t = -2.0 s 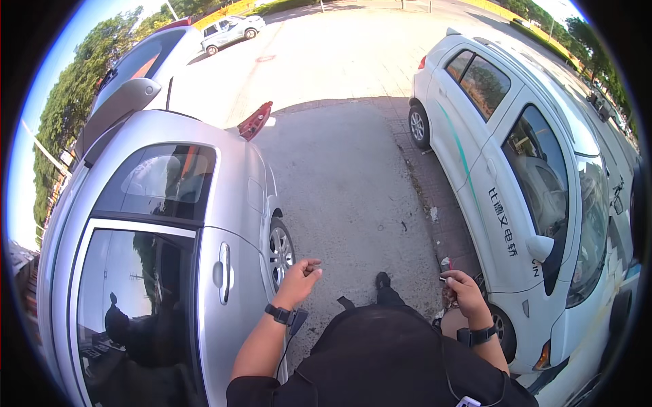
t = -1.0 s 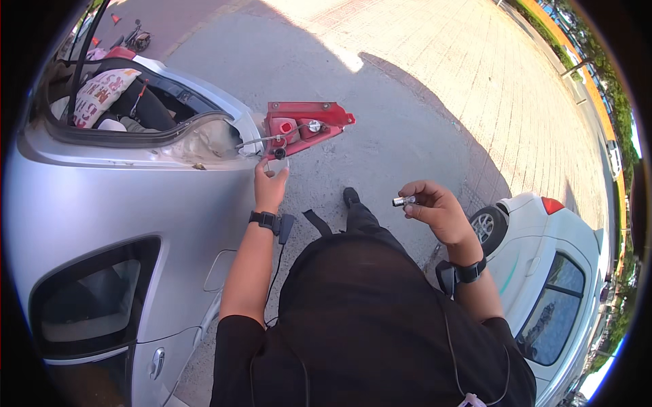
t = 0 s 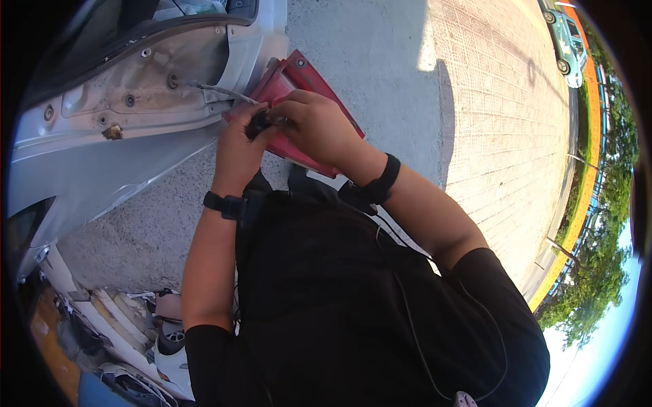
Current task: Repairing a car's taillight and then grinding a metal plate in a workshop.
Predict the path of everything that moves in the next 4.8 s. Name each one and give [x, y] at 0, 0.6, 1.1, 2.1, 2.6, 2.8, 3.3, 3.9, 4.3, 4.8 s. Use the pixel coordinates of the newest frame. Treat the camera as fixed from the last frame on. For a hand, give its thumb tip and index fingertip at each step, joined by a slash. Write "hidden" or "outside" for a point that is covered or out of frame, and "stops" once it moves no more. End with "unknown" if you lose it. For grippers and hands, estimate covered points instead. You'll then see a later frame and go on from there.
small light bulb: [277, 121] [286, 112] [285, 108] [256, 127] [245, 137] stops
black bulb socket: [258, 124] [265, 118] [266, 115] [246, 135] stops
left hand: [273, 128]/[267, 106] [273, 126]/[269, 106] [271, 126]/[267, 104] [260, 137]/[250, 111] [249, 209]/[250, 202] [266, 243]/[268, 235] [320, 215]/[319, 214] [366, 220]/[369, 217] [352, 285]/[355, 274] [335, 303]/[335, 300]
right hand: [284, 125]/[275, 113] [285, 123]/[280, 112] [285, 122]/[277, 109] [317, 128]/[309, 107] [375, 205]/[365, 186] [374, 226]/[362, 209] [421, 146]/[416, 148] [408, 176]/[404, 176] [377, 260]/[374, 260] [342, 302]/[329, 297]

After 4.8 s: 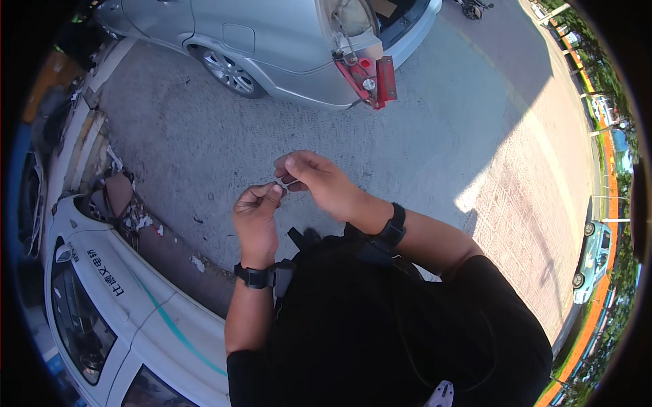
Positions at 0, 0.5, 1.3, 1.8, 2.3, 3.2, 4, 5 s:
left hand: [273, 185]/[275, 186] [239, 187]/[250, 166] [254, 208]/[262, 204] [281, 260]/[281, 260] [343, 225]/[342, 229] [315, 236]/[311, 240] [313, 242]/[311, 243] [328, 72]/[312, 61]
right hand: [290, 161]/[278, 167] [280, 163]/[271, 166] [358, 176]/[358, 173] [430, 206]/[426, 210] [435, 213]/[426, 215] [442, 194]/[445, 197] [440, 193]/[436, 194] [414, 127]/[404, 129]

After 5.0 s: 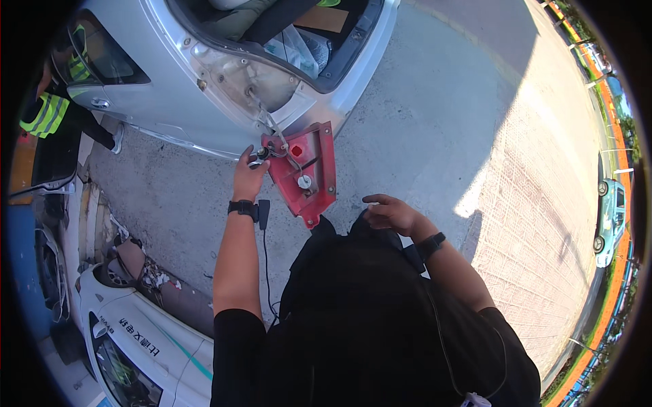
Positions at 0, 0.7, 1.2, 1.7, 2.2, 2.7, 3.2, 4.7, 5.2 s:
small light bulb: [254, 160] [260, 154] [261, 151] [261, 151] [260, 150] [263, 150] [278, 148] [276, 140] [277, 143]
left hand: [267, 160]/[249, 147] [269, 161]/[264, 152] [269, 161]/[263, 151] [270, 161]/[265, 151] [271, 160]/[265, 151] [272, 162]/[266, 150] [282, 165]/[275, 150] stops
right hand: [370, 207]/[364, 202] [336, 197]/[333, 197] [334, 195]/[332, 196] [335, 194]/[333, 195] [334, 192]/[331, 194] [334, 194]/[332, 195] [335, 179]/[343, 178] [286, 154]/[281, 143] [285, 162]/[284, 150]

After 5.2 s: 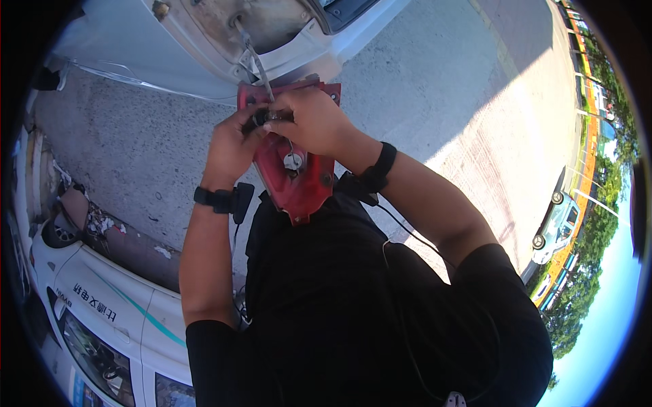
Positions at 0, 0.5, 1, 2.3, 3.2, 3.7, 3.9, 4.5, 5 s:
red taillight assembly: [292, 156] [292, 156] [292, 156] [299, 152] [303, 150] [304, 153] [302, 151] [320, 157] [335, 157]
black bulb socket: [258, 119] [260, 115] [253, 115] [251, 119] [257, 115] [256, 118] [256, 117] [268, 115] [271, 111]
right hand: [275, 131]/[274, 111] [292, 133]/[293, 103] [347, 159]/[348, 151] [333, 168]/[332, 159] [319, 177]/[317, 166] [319, 176]/[318, 173] [313, 180]/[312, 175] [307, 185]/[303, 185] [311, 187]/[315, 186]

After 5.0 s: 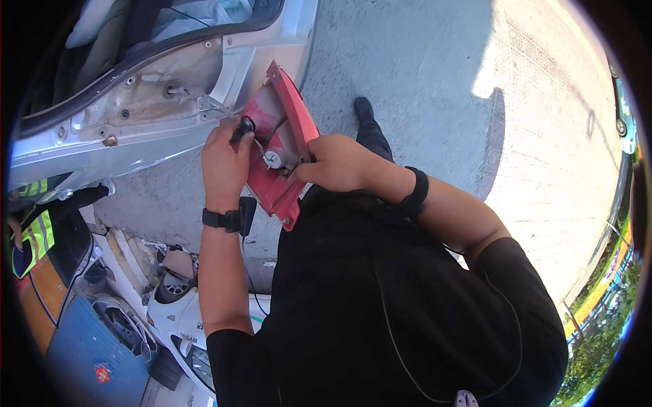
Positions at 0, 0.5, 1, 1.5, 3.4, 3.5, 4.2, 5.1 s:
red taillight assembly: [275, 146] [279, 138] [281, 132] [273, 132] [215, 63] [215, 64] [208, 81] [189, 89]
black bulb socket: [244, 128] [239, 132] [243, 127] [248, 113] hidden hidden hidden hidden
left hand: [250, 137]/[238, 119] [241, 140]/[235, 121] [245, 134]/[235, 118] [239, 124]/[247, 106] [257, 103]/[238, 110] [256, 102]/[237, 111] [265, 114]/[238, 120] [228, 117]/[205, 126]
right hand: [301, 173]/[316, 168] [295, 180]/[319, 176] [304, 171]/[326, 170] [304, 149]/[325, 154] [299, 67]/[263, 21] [302, 66]/[265, 20] [288, 50]/[284, 36] [284, 92]/[265, 32]

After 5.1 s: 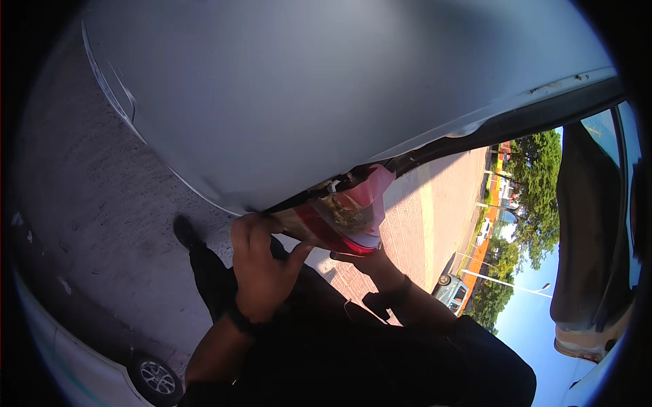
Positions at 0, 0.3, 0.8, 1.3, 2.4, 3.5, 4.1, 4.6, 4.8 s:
red taillight assembly: [336, 214] [333, 212] [325, 193] [309, 173] [307, 182] stops
orange-handled ratchet wrench with extension: hidden hidden hidden hidden [435, 75] [410, 35] [401, 44] [473, 118] [453, 225]
left hand: [305, 247]/[278, 224] [305, 248]/[279, 224] [298, 250]/[279, 237] [294, 232]/[274, 225] [251, 300]/[248, 301] [332, 257]/[332, 255] [324, 280]/[321, 277] [356, 266]/[352, 258] [379, 244]/[382, 231]
right hand: [329, 257]/[349, 201] [324, 258]/[348, 202] [321, 251]/[350, 185] [302, 225]/[333, 160] [366, 229]/[362, 214] [377, 13]/[383, 15] [387, 25]/[391, 24] [476, 103]/[469, 102] [445, 212]/[434, 212]

